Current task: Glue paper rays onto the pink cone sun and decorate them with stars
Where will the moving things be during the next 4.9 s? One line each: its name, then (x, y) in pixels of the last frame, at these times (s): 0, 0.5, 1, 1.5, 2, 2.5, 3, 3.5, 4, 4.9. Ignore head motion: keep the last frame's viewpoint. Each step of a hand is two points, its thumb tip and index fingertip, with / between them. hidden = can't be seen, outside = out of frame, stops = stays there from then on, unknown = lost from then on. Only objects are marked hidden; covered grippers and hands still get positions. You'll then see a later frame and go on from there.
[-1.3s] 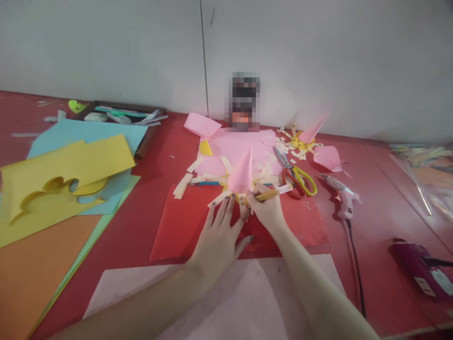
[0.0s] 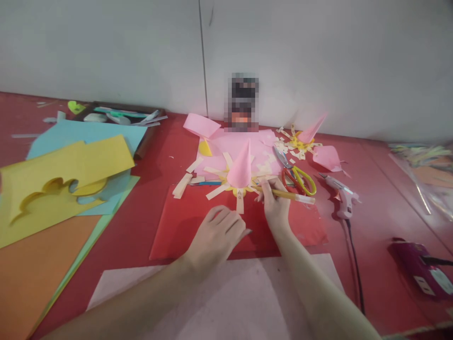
yellow marker pen with clear cap: (287, 195) (284, 195) (268, 198) (267, 201) (260, 201) (260, 201) (260, 200) (260, 201) (274, 190) (268, 191)
left hand: (248, 230)/(241, 231) (257, 244)/(243, 250) (238, 223)/(241, 221) (234, 217)/(237, 205) (236, 217)/(239, 202) (239, 215)/(239, 193) (242, 219)/(240, 197) (241, 218)/(244, 211) (239, 214)/(242, 208) (236, 211)/(237, 220)
right hand: (264, 180)/(262, 189) (258, 185)/(257, 196) (246, 189)/(248, 200) (263, 183)/(259, 182) (253, 185)/(250, 185) (253, 186)/(249, 186) (254, 185)/(250, 185) (255, 184)/(251, 183) (250, 186)/(256, 195) (249, 190)/(257, 203)

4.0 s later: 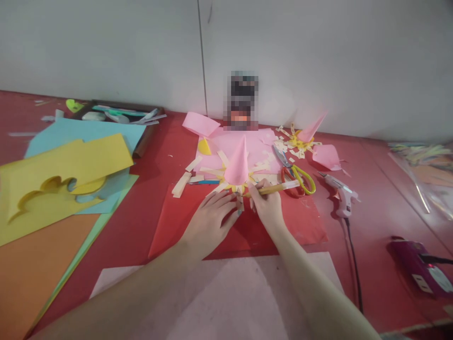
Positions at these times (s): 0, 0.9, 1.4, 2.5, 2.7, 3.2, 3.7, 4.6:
left hand: (238, 212)/(241, 207) (235, 210)/(236, 219) (234, 209)/(235, 220) (234, 210)/(236, 218) (234, 210)/(234, 220) stops
right hand: (250, 184)/(256, 194) (249, 189)/(256, 202) stops

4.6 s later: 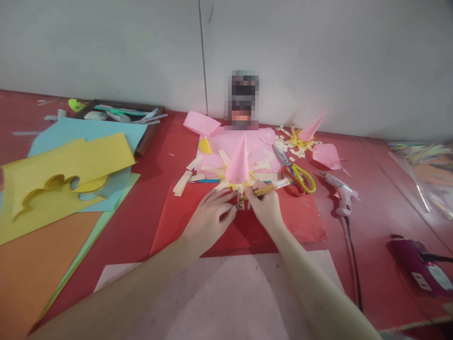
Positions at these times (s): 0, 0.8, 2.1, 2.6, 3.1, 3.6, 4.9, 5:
yellow marker pen with clear cap: (268, 189) (267, 188) (266, 188) (277, 191) (268, 190) (267, 192) (266, 202) (267, 202)
left hand: (234, 208)/(234, 221) (234, 208)/(234, 220) (234, 209)/(234, 220) (234, 208)/(239, 212) (236, 209)/(241, 205) (233, 207)/(238, 194) stops
right hand: (247, 188)/(253, 200) (248, 188)/(254, 200) (245, 190)/(252, 200) (262, 179)/(256, 181) (262, 183)/(262, 172) (264, 189)/(261, 176) (249, 193)/(245, 187) (249, 193)/(245, 187)

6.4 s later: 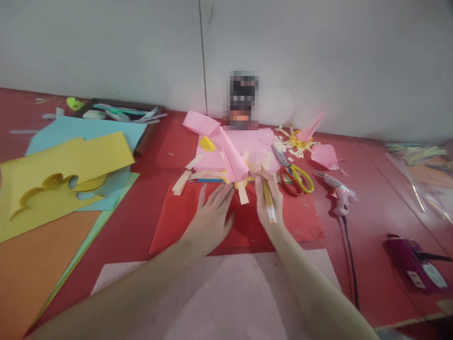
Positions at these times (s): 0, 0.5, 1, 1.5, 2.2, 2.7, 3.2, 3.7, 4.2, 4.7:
yellow marker pen with clear cap: (269, 198) (258, 197) (270, 195) (281, 214) (269, 189) (264, 189) (262, 190) (265, 190) (265, 190) (270, 189)
left hand: (231, 210)/(237, 189) (228, 209)/(232, 193) (229, 209)/(235, 194) (230, 209)/(237, 196) (229, 210)/(238, 197) (232, 212)/(242, 206) (233, 212)/(241, 206) (232, 213)/(242, 208) stops
right hand: (259, 182)/(254, 174) (251, 185)/(246, 179) (264, 181)/(261, 173) (261, 189)/(251, 189) (254, 180)/(250, 187) (247, 182)/(253, 189) (246, 183)/(250, 190) (248, 184)/(253, 192) (247, 185)/(253, 194) (251, 182)/(255, 191)

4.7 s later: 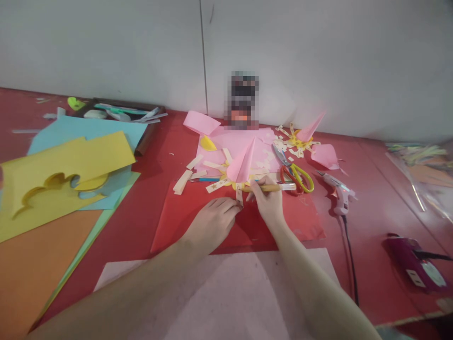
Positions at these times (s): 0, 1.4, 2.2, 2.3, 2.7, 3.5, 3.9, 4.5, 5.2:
left hand: (232, 213)/(243, 210) (231, 216)/(238, 220) stops
right hand: (252, 181)/(256, 190) (247, 190)/(257, 201) (248, 191)/(258, 201) (246, 191)/(256, 201) (243, 189)/(252, 200) (246, 189)/(255, 200) stops

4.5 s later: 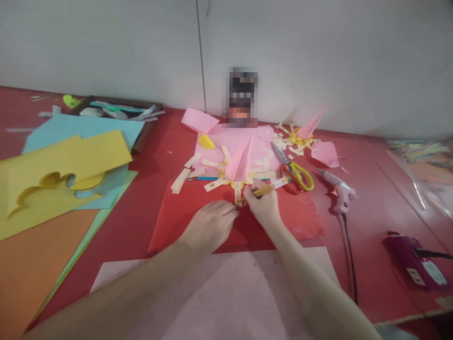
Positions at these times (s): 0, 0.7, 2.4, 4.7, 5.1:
yellow marker pen with clear cap: (266, 190) (265, 190) (268, 190) (262, 191) (276, 192)
left hand: (229, 216)/(238, 219) (229, 216)/(237, 220) (224, 201)/(231, 191) (226, 202)/(231, 187) (233, 210)/(240, 195)
right hand: (246, 188)/(255, 198) (245, 188)/(254, 199) (262, 178)/(262, 172) (256, 183)/(258, 176) (269, 176)/(263, 172)

